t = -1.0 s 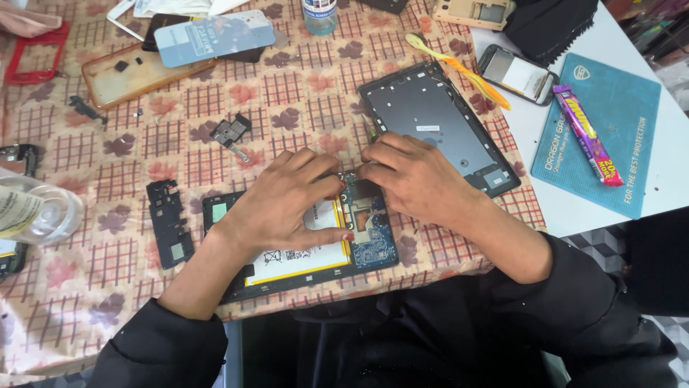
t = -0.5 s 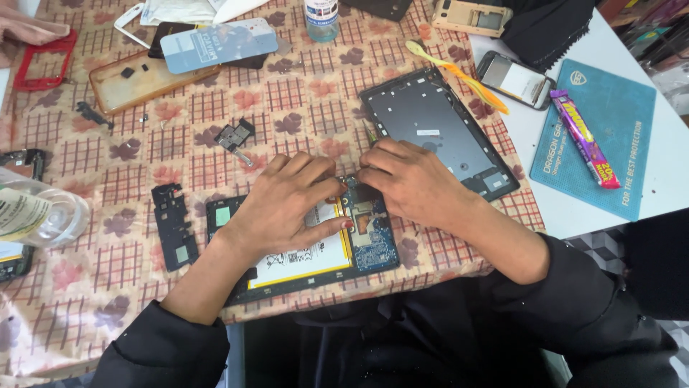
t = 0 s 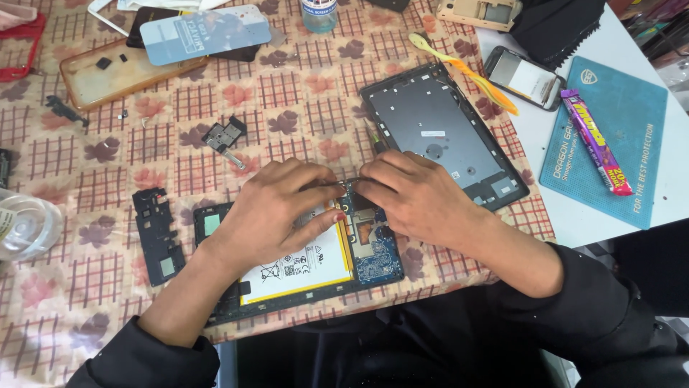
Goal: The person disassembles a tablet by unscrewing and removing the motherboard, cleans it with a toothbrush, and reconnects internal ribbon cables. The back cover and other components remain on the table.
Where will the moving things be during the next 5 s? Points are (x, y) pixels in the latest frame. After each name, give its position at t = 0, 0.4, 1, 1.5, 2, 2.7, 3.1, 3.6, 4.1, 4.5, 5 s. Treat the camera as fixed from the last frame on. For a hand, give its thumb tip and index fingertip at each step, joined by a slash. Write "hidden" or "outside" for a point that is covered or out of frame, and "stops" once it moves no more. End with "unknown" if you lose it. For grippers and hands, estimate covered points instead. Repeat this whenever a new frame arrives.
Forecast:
small ribbon cable connector: (343, 190) (343, 189) (341, 191) (336, 194) (338, 190) (340, 199) (349, 209) (345, 204) (338, 207) (335, 200) (340, 199)
left hand: (335, 215)/(335, 196) (331, 203)/(332, 194) (331, 200)/(330, 193) (327, 198)/(326, 189) (331, 198)/(330, 188) (334, 203)/(331, 197) (345, 219)/(343, 207) (338, 208)/(338, 197) (332, 216)/(331, 204) (330, 206)/(332, 198) (334, 204)/(335, 198)
right hand: (387, 200)/(362, 185) (379, 206)/(354, 192) (377, 207)/(354, 194) (376, 211)/(346, 191) (383, 197)/(349, 193) (399, 164)/(367, 165) (404, 157)/(389, 146) (405, 160)/(380, 154) stops

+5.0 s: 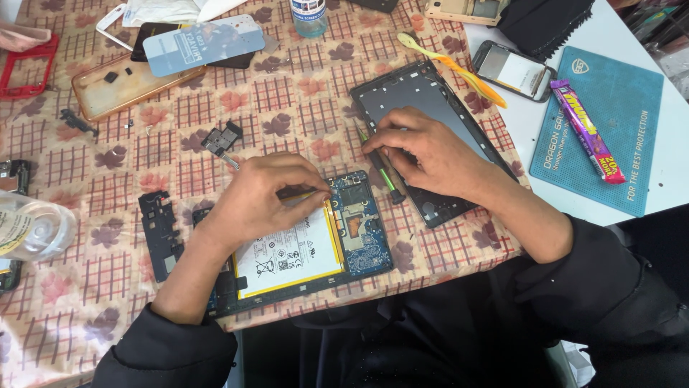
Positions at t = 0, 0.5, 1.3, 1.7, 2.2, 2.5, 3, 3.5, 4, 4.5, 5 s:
right hand: (393, 156)/(365, 151) (365, 180)/(346, 177) (342, 189)/(342, 179) stops

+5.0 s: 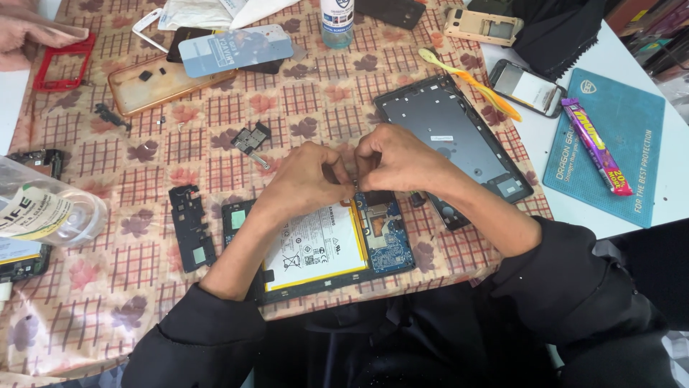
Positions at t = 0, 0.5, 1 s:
right hand: (366, 185)/(370, 180) (363, 183)/(368, 179) (375, 154)/(378, 139)

